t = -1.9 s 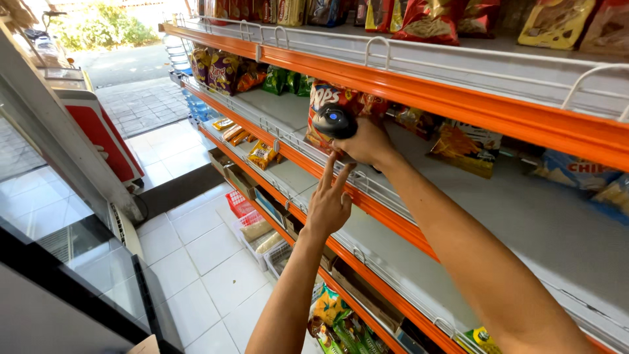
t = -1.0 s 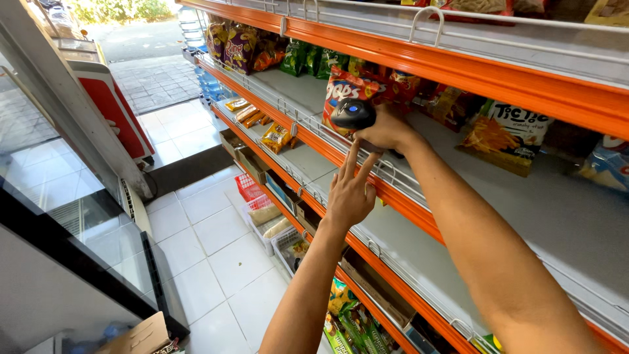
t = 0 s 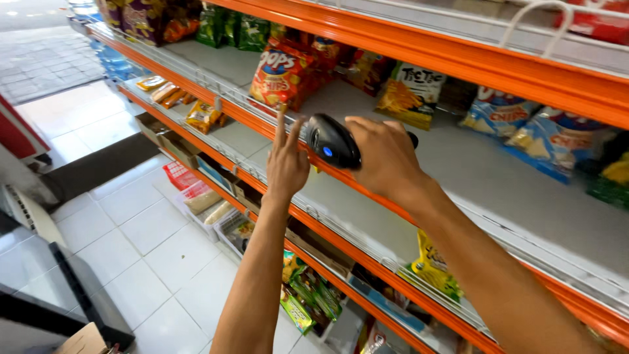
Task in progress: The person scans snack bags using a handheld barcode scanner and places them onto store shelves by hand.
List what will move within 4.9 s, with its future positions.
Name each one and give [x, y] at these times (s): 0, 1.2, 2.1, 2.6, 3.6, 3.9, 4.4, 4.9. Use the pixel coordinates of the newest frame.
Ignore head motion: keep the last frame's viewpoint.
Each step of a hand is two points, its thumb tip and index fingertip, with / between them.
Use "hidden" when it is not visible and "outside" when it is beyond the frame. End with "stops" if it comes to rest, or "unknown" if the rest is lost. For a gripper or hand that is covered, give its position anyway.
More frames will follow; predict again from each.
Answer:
black handheld barcode scanner: [332, 143] outside outside outside outside outside outside outside
left hand: [300, 154]/[298, 118] outside outside outside outside outside outside outside
right hand: [346, 160]/[343, 124] outside outside outside outside outside outside outside

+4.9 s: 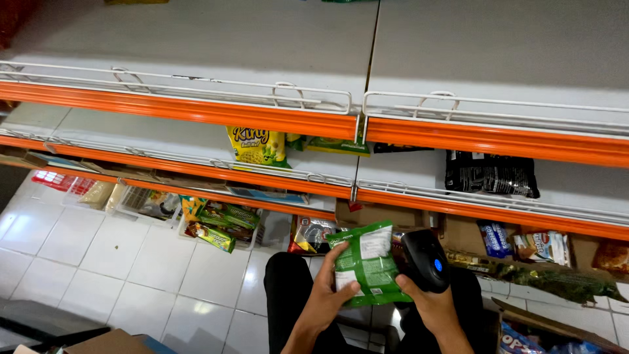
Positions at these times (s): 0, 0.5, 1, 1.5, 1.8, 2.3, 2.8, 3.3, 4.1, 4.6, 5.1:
black handheld barcode scanner: [426, 262] [429, 257] [441, 261] [442, 254] [447, 248] [448, 245] [384, 291] [430, 247] [409, 236] [388, 237] [346, 274]
green Zakzaku snack bag: [367, 264] [361, 251] [367, 258] [365, 254] [373, 248] [366, 248] [336, 228] [339, 243] [341, 249] [315, 248] [280, 247]
left hand: [361, 281]/[348, 243] [366, 283]/[345, 240] [363, 280]/[351, 238] [369, 303]/[346, 234] [365, 293]/[357, 243] [361, 284]/[352, 236] [350, 269]/[337, 230] [346, 283]/[336, 243] [331, 283]/[299, 233] [304, 269]/[301, 244] [292, 267]/[297, 235]
right hand: [399, 276]/[409, 254] [397, 277]/[409, 250] [405, 274]/[416, 253] [408, 268]/[419, 249] [412, 260]/[425, 240] [417, 256]/[426, 241] [369, 314]/[370, 308] [402, 257]/[405, 247] [376, 255]/[385, 228] [353, 261]/[363, 226] [320, 298]/[321, 270]

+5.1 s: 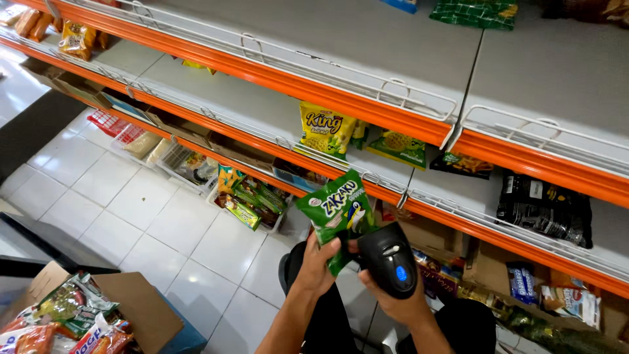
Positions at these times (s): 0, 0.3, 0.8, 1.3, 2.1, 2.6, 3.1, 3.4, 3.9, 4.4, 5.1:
black handheld barcode scanner: [389, 260] [408, 229] [416, 232] [376, 217] [193, 117] outside outside outside outside [356, 240] outside
green Zakzaku snack bag: [340, 216] [345, 226] [350, 224] [308, 209] [183, 127] outside outside outside outside stops
left hand: [337, 242]/[344, 216] [329, 249]/[333, 214] [340, 235]/[342, 220] [294, 221]/[297, 204] [158, 145]/[153, 126] [55, 66]/[65, 60] [88, 24]/[74, 7] [84, 23]/[70, 4] [102, 50]/[87, 43] [318, 211]/[321, 212] outside
right hand: [360, 275]/[365, 250] [376, 246]/[387, 234] [381, 243]/[393, 230] [354, 232]/[350, 192] [184, 151]/[180, 111] [11, 11]/[25, 4] outside outside [18, 10]/[30, 13] [332, 257]/[333, 237] outside

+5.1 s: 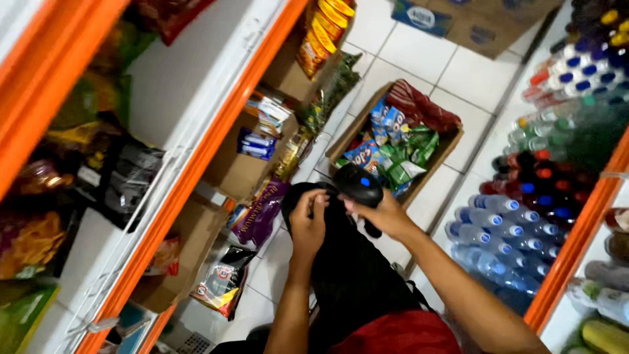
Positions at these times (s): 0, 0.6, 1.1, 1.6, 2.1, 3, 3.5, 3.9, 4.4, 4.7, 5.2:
black handheld barcode scanner: [359, 186] [360, 190] [390, 166] [385, 172] [388, 170] [255, 239] [250, 250] [260, 272] outside outside [250, 263]
green Zakzaku snack bag: [398, 169] [398, 169] [398, 169] [372, 176] [338, 221] outside outside outside outside outside outside
cardboard box of snack bags: [395, 144] [395, 144] [378, 148] outside stops
left hand: [321, 197]/[323, 192] [351, 180]/[348, 172] [352, 178]/[349, 171] [351, 180]/[348, 174] [338, 220]/[314, 193] outside/[214, 337] outside outside outside outside outside
right hand: [348, 204]/[344, 195] [366, 203]/[370, 193] [388, 180]/[399, 165] [386, 189]/[395, 175] [374, 205]/[372, 185] [258, 281]/[236, 250] [255, 296]/[237, 261] [259, 301]/[253, 291] outside outside [255, 303]/[234, 270]

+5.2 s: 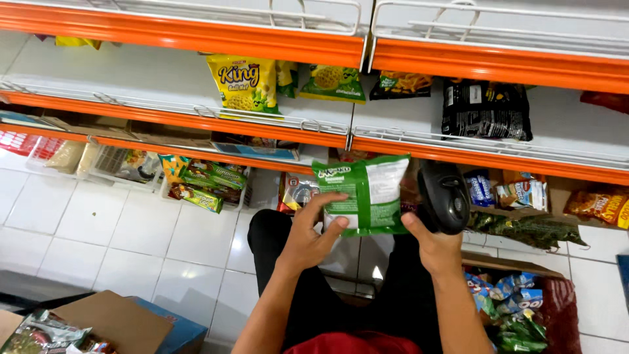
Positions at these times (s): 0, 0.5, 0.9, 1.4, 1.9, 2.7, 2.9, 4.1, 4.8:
black handheld barcode scanner: [443, 197] [400, 224] [403, 208] [386, 202] [389, 187] outside outside [496, 296] [545, 305]
green Zakzaku snack bag: [362, 196] [341, 189] [330, 193] [324, 187] [322, 172] outside outside hidden hidden
blue Oops chips bag: [444, 254] [444, 254] [444, 254] [444, 254] [444, 254] [444, 254] [444, 254] [444, 254] [478, 278]
left hand: [344, 219]/[342, 196] [349, 231]/[343, 192] [326, 214]/[321, 193] [316, 221]/[309, 190] [311, 206]/[305, 176] outside outside [504, 271]/[507, 266] [521, 291]/[533, 257]
right hand: [405, 216]/[423, 187] [365, 235]/[368, 210] [381, 232]/[384, 203] [367, 225]/[366, 196] [368, 210]/[366, 182] outside outside [481, 295]/[480, 302] [527, 301]/[522, 295]

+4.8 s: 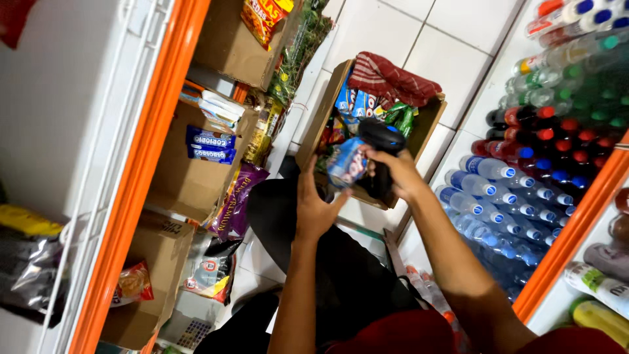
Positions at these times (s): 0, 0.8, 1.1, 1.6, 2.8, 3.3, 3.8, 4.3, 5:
black handheld barcode scanner: [381, 137] [298, 243] [262, 322] [259, 294] outside outside [216, 327] outside outside
blue Oops chips bag: [348, 162] [243, 331] outside outside outside outside outside outside outside
left hand: [347, 189]/[316, 158] [271, 338]/[243, 314] outside/[206, 352] outside outside outside outside outside outside
right hand: [371, 155]/[366, 151] [294, 287]/[282, 251] [263, 350]/[249, 325] [260, 328]/[251, 310] outside outside outside/[210, 331] outside outside

